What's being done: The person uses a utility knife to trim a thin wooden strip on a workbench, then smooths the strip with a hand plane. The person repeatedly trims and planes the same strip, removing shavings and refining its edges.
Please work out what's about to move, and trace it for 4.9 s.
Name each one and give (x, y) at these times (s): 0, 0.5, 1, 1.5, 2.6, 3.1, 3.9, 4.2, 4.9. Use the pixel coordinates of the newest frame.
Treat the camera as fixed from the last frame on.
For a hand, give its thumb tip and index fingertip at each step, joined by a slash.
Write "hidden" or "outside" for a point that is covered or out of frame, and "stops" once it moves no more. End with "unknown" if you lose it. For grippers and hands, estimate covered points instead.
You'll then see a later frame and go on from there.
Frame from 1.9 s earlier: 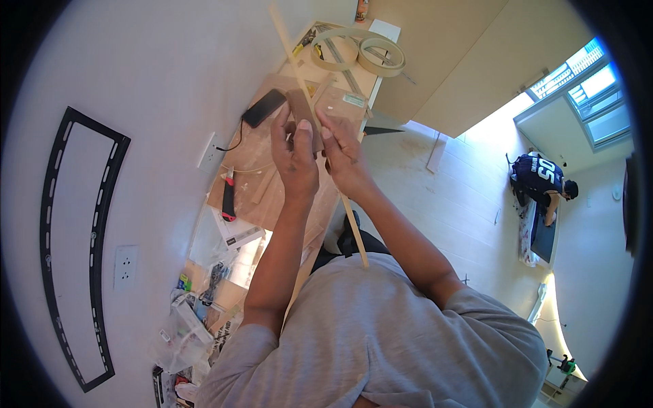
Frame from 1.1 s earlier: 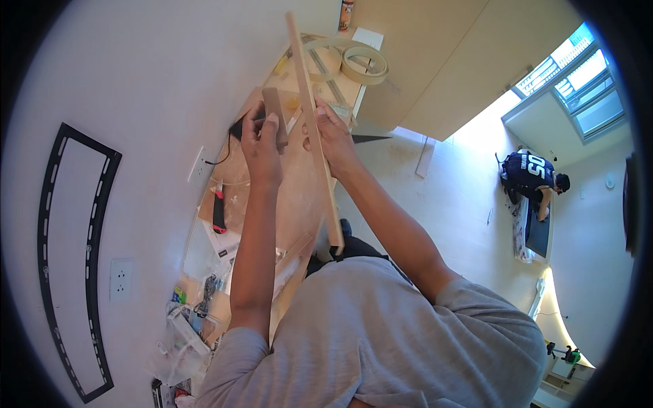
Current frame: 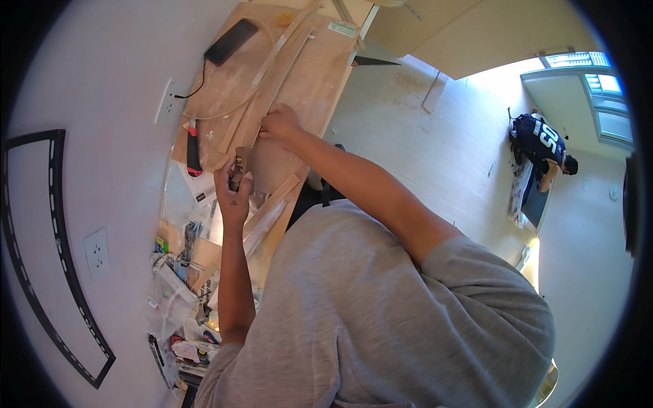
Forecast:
thin wooden strip: (273, 100) (269, 107) (270, 106) (279, 85) (268, 101) (277, 88) (263, 102) (262, 107) (261, 110)
small wooden hand plane: (241, 168) (243, 170) (249, 167) (267, 123) (249, 146) (287, 71) (267, 104) (288, 64) (253, 33)
left hand: (249, 175)/(235, 160) (251, 177)/(237, 162) (255, 179)/(243, 159) (271, 133)/(263, 113) (255, 154)/(248, 134) (289, 80)/(285, 62) (272, 114)/(265, 92) (291, 71)/(286, 53) (250, 34)/(245, 26)
right hand: (259, 122)/(265, 118) (298, 77)/(291, 64) (291, 65)/(280, 55) (291, 58)/(289, 46) (296, 49)/(291, 42) (294, 35)/(293, 27) (242, 177)/(239, 173) (237, 175)/(230, 167) (243, 164)/(231, 153)

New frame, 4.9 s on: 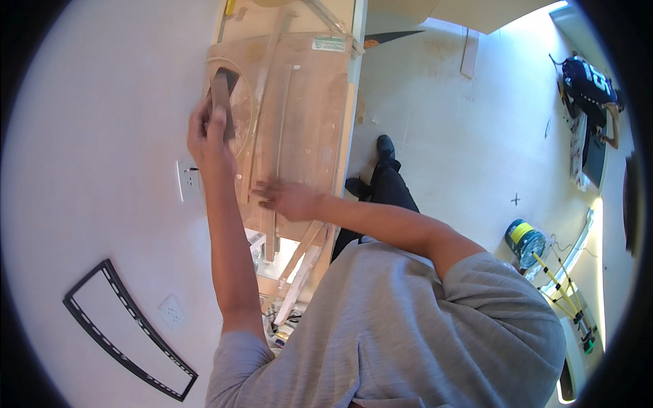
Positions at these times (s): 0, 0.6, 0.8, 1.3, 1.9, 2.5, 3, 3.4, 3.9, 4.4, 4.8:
thin wooden strip: (280, 148) (282, 167) (283, 168) (283, 161) (279, 178) (286, 187) (279, 179) (298, 193) (289, 195) (282, 207) (292, 200)
small wooden hand plane: (222, 102) (272, 248) (278, 249) (326, 252) (404, 216) (427, 172) (415, 142) (404, 157) (317, 180) (298, 196) (278, 230)
left hand: (218, 109)/(213, 95) (271, 254)/(265, 243) (277, 255)/(269, 246) (326, 260)/(314, 254) (405, 222)/(393, 220) (429, 175)/(418, 179) (421, 144)/(411, 152) (406, 158)/(400, 168) (312, 169)/(310, 192) (297, 182)/(293, 203) (276, 219)/(271, 237)
right hand: (275, 210)/(261, 202) (294, 113)/(280, 107) (296, 113)/(285, 108) (291, 120)/(303, 112) (309, 131)/(299, 127) (317, 150)/(294, 152) (310, 141)/(296, 147) (336, 158)/(313, 164) (336, 140)/(323, 151) (343, 137)/(333, 144) (345, 133)/(334, 143)

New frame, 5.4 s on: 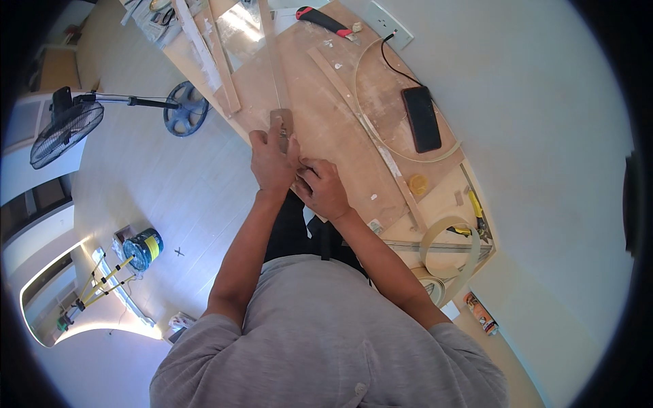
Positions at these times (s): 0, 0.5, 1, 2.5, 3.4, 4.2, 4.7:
thin wooden strip: (284, 100) (283, 113) (277, 91) (286, 115) (300, 138) (287, 109) (290, 107)
small wooden hand plane: (282, 130) (271, 87) outside (251, 21) (272, 221) (264, 259) (271, 259)
left hand: (294, 139)/(279, 122) (286, 92)/(273, 76) outside (271, 17)/(255, 9) (272, 196)/(267, 185) (255, 208)/(257, 196) (261, 208)/(263, 194)
right hand: (297, 185)/(299, 172) (299, 185)/(299, 173) (300, 188)/(299, 173) (301, 181)/(301, 157) (300, 161)/(305, 141) (283, 98)/(278, 109) (290, 83)/(283, 95)

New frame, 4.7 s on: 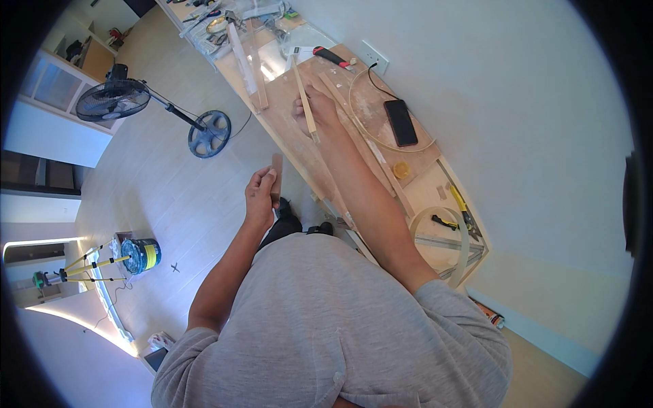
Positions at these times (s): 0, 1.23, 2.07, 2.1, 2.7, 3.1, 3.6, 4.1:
thin wooden strip: (304, 98) (292, 90) (320, 119) (320, 115) (326, 109) (308, 102) (299, 110) (295, 125)
small wooden hand plane: (276, 178) (275, 190) (322, 171) stops
left hand: (272, 171)/(274, 168) (271, 179)/(274, 177) (326, 175)/(316, 160) (330, 172)/(322, 158) (324, 166)/(314, 137) (314, 105)/(311, 117) (261, 62)/(263, 74) (215, 47)/(220, 58)
right hand: (306, 83)/(301, 89) (295, 77)/(287, 79) (328, 118)/(313, 121) (332, 118)/(316, 121) (326, 131)/(333, 112) (319, 144)/(324, 118) (330, 167)/(332, 138) (338, 187)/(338, 163)

